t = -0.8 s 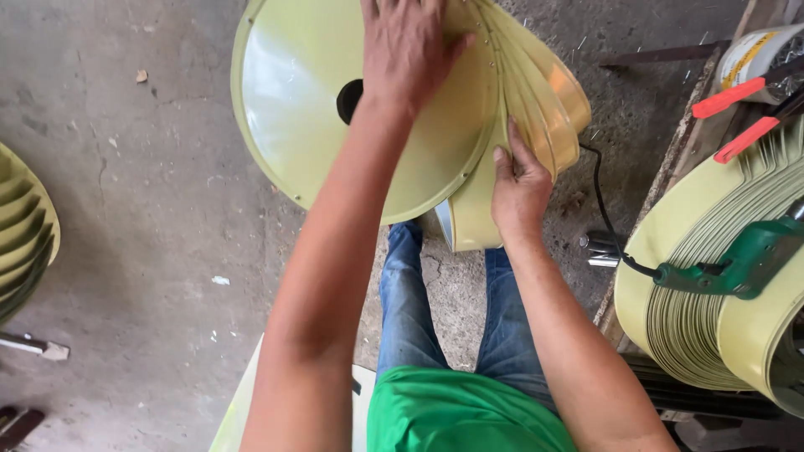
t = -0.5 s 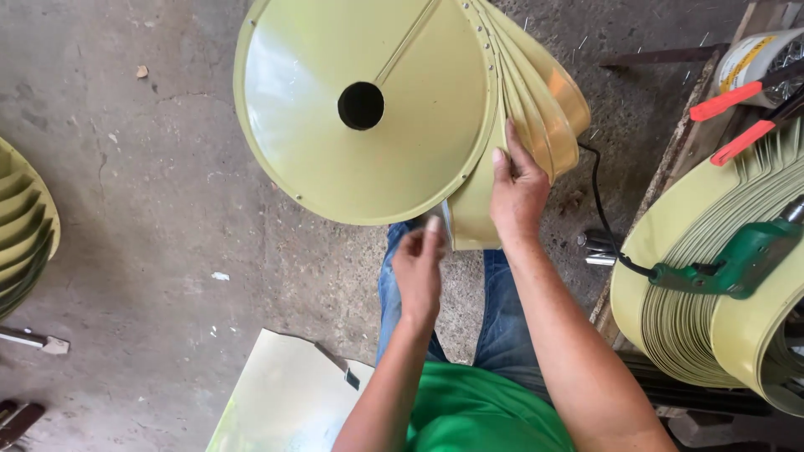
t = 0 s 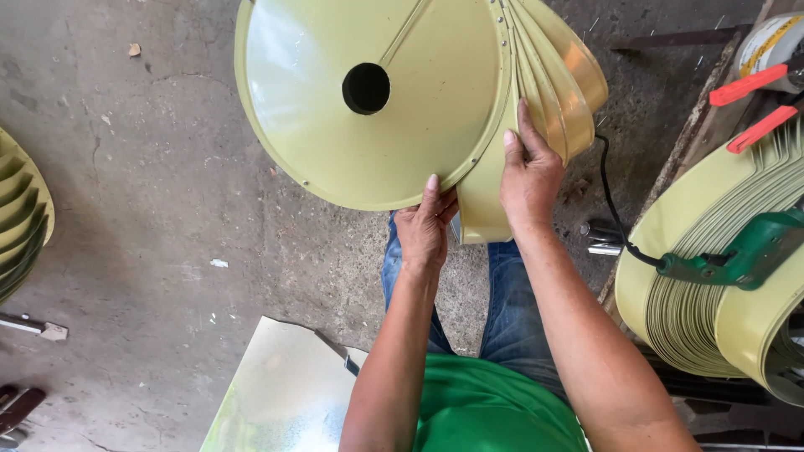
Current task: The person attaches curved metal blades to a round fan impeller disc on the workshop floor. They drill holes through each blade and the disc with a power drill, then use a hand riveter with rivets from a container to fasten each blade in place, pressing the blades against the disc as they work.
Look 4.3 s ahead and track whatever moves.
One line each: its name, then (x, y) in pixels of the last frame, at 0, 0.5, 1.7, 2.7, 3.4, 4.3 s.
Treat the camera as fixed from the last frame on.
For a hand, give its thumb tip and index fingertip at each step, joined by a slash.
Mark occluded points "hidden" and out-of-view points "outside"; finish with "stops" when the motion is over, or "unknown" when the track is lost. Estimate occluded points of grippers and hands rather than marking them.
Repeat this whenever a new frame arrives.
left hand: (433, 180)/(439, 169) (430, 177)/(436, 169) (416, 178)/(422, 185) (414, 179)/(424, 176) (417, 181)/(428, 180) (422, 179)/(427, 178)
right hand: (507, 133)/(523, 101) (506, 132)/(522, 98) (509, 190)/(533, 173) (511, 197)/(520, 180) (513, 202)/(520, 183) (498, 205)/(504, 206)

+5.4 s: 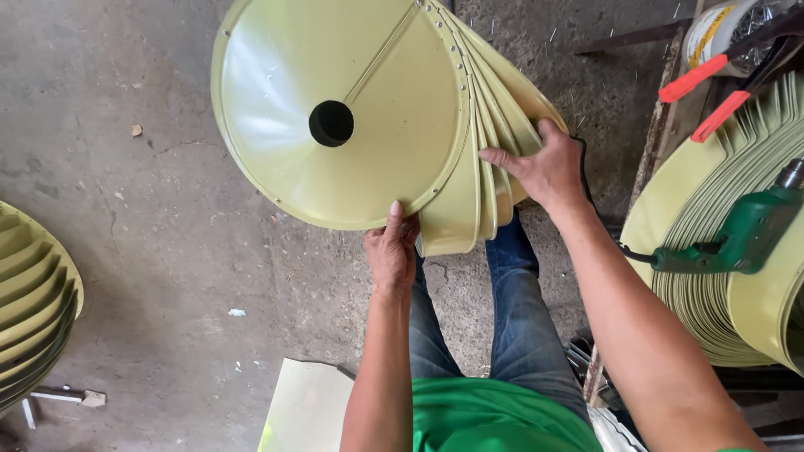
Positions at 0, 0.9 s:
left hand: (395, 207)/(403, 206) (425, 209)/(419, 208)
right hand: (487, 158)/(524, 137) (462, 122)/(536, 72)

